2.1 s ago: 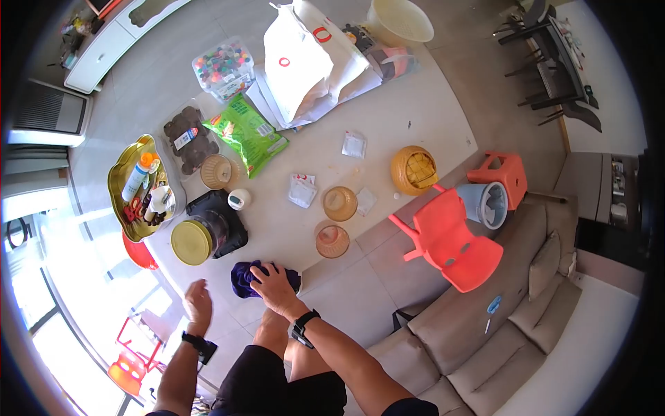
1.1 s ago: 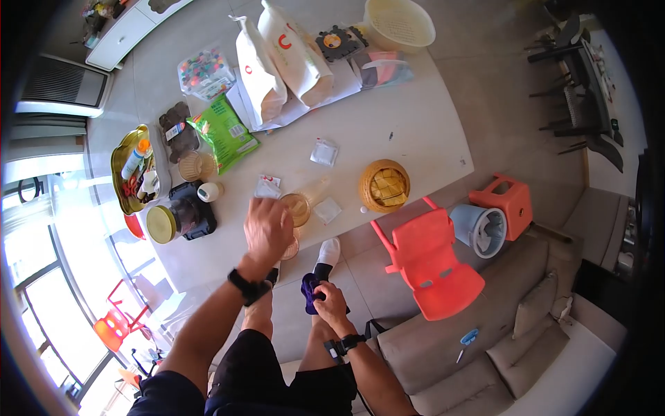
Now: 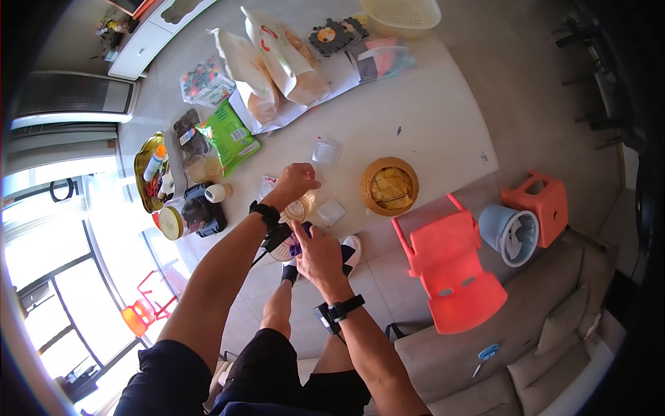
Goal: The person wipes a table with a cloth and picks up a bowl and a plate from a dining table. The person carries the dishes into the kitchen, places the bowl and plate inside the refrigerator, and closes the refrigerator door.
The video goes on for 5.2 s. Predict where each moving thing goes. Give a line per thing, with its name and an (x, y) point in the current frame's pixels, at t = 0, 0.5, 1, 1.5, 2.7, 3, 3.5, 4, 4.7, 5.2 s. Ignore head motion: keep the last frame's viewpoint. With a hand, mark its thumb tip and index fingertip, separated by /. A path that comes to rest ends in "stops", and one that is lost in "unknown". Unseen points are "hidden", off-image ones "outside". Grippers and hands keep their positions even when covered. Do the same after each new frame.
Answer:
purple cloth: (306, 238) (317, 236) (324, 237) (361, 267) (340, 240) (345, 237) (334, 238) (338, 259) (363, 286) (342, 264)
amber ribbed glass: (299, 205) (295, 212) (320, 212) (361, 235) (344, 208) (344, 208) (344, 208) (344, 208) (344, 208) (246, 229)
clear plastic wrapper: (331, 212) (331, 212) (331, 212) (359, 194) (155, 254) (149, 218) hidden hidden hidden hidden
left hand: (318, 183)/(311, 177) (310, 179)/(303, 179) (268, 161)/(264, 163) (350, 201)/(351, 194) (145, 246)/(144, 248) (142, 214)/(142, 219) (159, 232)/(159, 234) (206, 281)/(206, 275) (335, 225)/(341, 191) (250, 243)/(229, 216)
right hand: (302, 251)/(297, 219) (300, 236)/(301, 222) (328, 232)/(326, 221) (367, 260)/(364, 245) (347, 234)/(346, 219) (352, 232)/(353, 216) (342, 236)/(342, 217) (347, 267)/(357, 250) (374, 288)/(379, 283) (348, 268)/(354, 263)

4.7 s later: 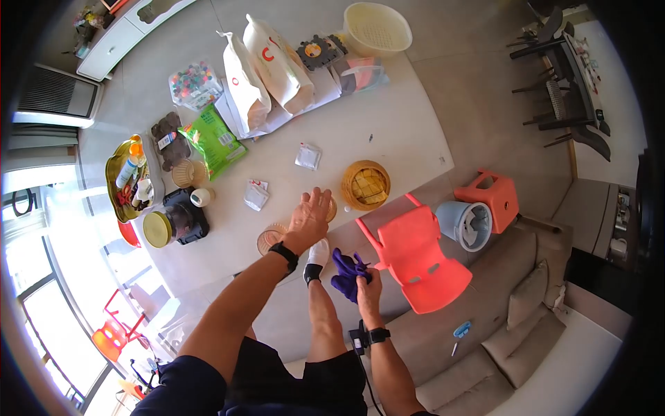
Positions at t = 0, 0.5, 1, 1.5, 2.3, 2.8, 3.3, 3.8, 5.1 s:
purple cloth: (349, 275) (329, 257) (302, 219) (302, 219) (302, 219) (302, 219) (302, 219) (300, 215) (307, 207)
amber ribbed glass: (327, 209) (240, 230) (233, 249) (230, 253) stops
small round woven basket: (366, 185) (366, 185) (366, 185) (366, 185) (366, 183) (308, 179) (113, 192) (123, 197) (122, 192)
red and white sachets: (257, 194) (257, 194) (257, 194) (257, 194) (257, 194) (257, 194) (257, 194) (257, 194) (278, 174)
left hand: (322, 220)/(327, 190) (246, 243)/(227, 216) (239, 261)/(218, 235) (246, 223)/(238, 206) (356, 189)/(344, 179) (291, 192)/(282, 175) (110, 206)/(117, 202) (123, 208)/(126, 204) (276, 181)/(267, 179)
right hand: (361, 274)/(363, 270) (336, 259)/(341, 254) (342, 209)/(346, 203) (343, 215)/(345, 214) (370, 218)/(369, 210) (344, 246)/(343, 236) (299, 244)/(302, 218) (291, 237)/(293, 215) (304, 222)/(304, 212)

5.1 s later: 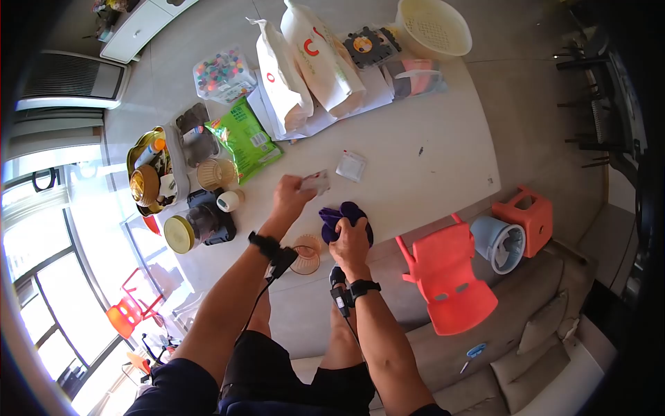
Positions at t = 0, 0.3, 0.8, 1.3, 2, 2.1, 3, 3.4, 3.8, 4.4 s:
purple cloth: (345, 222) (358, 223) (340, 220) (341, 223) (386, 202) (379, 203) (398, 129) (289, 182) (388, 148) (411, 165)
red and white sachets: (316, 183) (359, 164) (202, 192) hidden hidden hidden hidden hidden hidden hidden
white square sachet: (351, 165) (361, 165) (209, 192) hidden hidden hidden hidden hidden hidden hidden
left hand: (313, 191)/(303, 187) (352, 167)/(350, 156) (204, 191)/(193, 182) (137, 199)/(125, 191) (208, 251)/(196, 257) (208, 251)/(195, 258) (207, 255)/(194, 261) (211, 254)/(198, 260) (209, 255)/(196, 260) (249, 291)/(233, 277)
right hand: (340, 237)/(341, 228) (332, 234)/(339, 223) (338, 235)/(339, 226) (339, 233)/(342, 224) (390, 205)/(403, 184) (366, 207)/(379, 184) (388, 124)/(395, 109) (280, 185)/(274, 167) (379, 154)/(371, 136) (406, 166)/(406, 146)

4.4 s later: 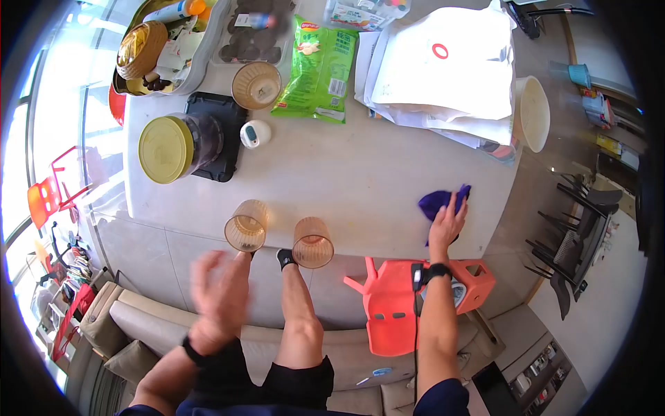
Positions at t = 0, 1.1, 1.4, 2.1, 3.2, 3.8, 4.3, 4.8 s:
purple cloth: (444, 205) (379, 229) (429, 221) (417, 218) (289, 193) (281, 224) (450, 223) (462, 232)
amber ribbed glass: (247, 226) (247, 226) (247, 226) (247, 226) (196, 222) (199, 218) (240, 221) (270, 210)
pink ribbed glass: (313, 242) (162, 235) (158, 208) stops
left hand: (246, 277)/(237, 256) (171, 245)/(148, 219) (163, 210)/(143, 190) (248, 249)/(232, 208) (202, 234)/(184, 204) (204, 227)/(188, 198) (248, 234)/(234, 203) (283, 221)/(272, 194)
right hand: (442, 204)/(454, 189) (370, 224)/(371, 213) (420, 210)/(436, 199) (410, 217)/(420, 200) (267, 194)/(269, 176) (262, 234)/(256, 221) (442, 212)/(454, 207) (458, 230)/(466, 221)

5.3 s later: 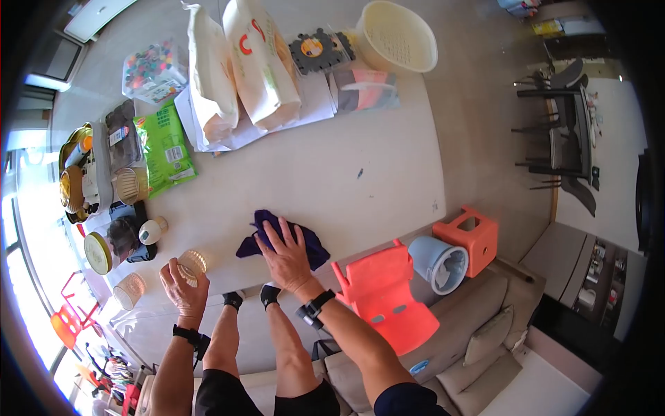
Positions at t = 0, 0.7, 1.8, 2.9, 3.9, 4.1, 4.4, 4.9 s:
purple cloth: (283, 239) (325, 163) (214, 250) (187, 256) (330, 198) (233, 255) (174, 285) (403, 199)
amber ribbed glass: (190, 267) (185, 270) (172, 284) (153, 335) (178, 322) (165, 328) (153, 326) (195, 273)
left hand: (195, 273)/(172, 255) (195, 273)/(173, 256) (181, 290)/(160, 271) (159, 340)/(135, 325) (186, 327)/(161, 310) (172, 334)/(146, 316) (161, 333)/(132, 317) (203, 282)/(181, 260)
right hand: (266, 251)/(260, 235) (310, 155)/(319, 138) (211, 253)/(201, 240) (187, 266)/(179, 256) (330, 199)/(331, 185) (226, 263)/(222, 251) (165, 299)/(163, 288) (402, 197)/(402, 186)

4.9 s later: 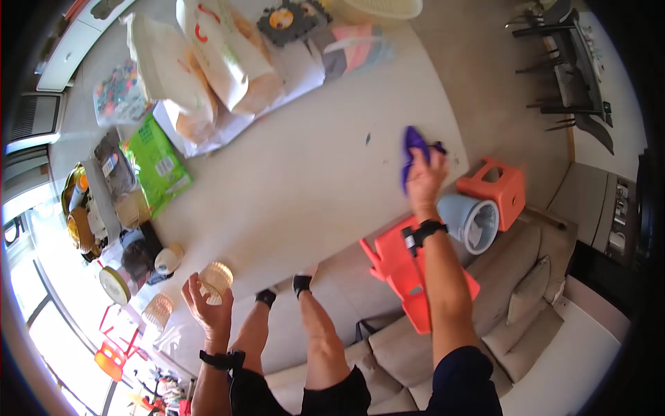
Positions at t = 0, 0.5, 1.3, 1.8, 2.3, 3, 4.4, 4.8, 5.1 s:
purple cloth: (420, 158) (278, 244) (430, 124) (437, 158) (433, 151) (428, 79) (426, 68) (421, 64) outside
amber ribbed glass: (214, 282) (218, 274) (265, 214) (263, 208) stops
cream plastic colander bowl: (379, 7) (379, 7) (379, 7) (379, 7) (379, 7) (379, 7) outside (397, 33) (405, 182)
left hand: (224, 290)/(196, 272) (224, 280)/(199, 266) (275, 220)/(257, 194) (392, 166)/(391, 129) (378, 138)/(368, 111) (376, 143)/(364, 115) outside (330, 23)/(325, 23) (357, 204)/(357, 203)
right hand: (418, 157)/(415, 144) (266, 257)/(263, 244) (418, 123)/(427, 111) (426, 163)/(433, 149) (424, 162)/(428, 143) (417, 77)/(420, 62) (418, 71)/(421, 58) (415, 80)/(407, 61) outside

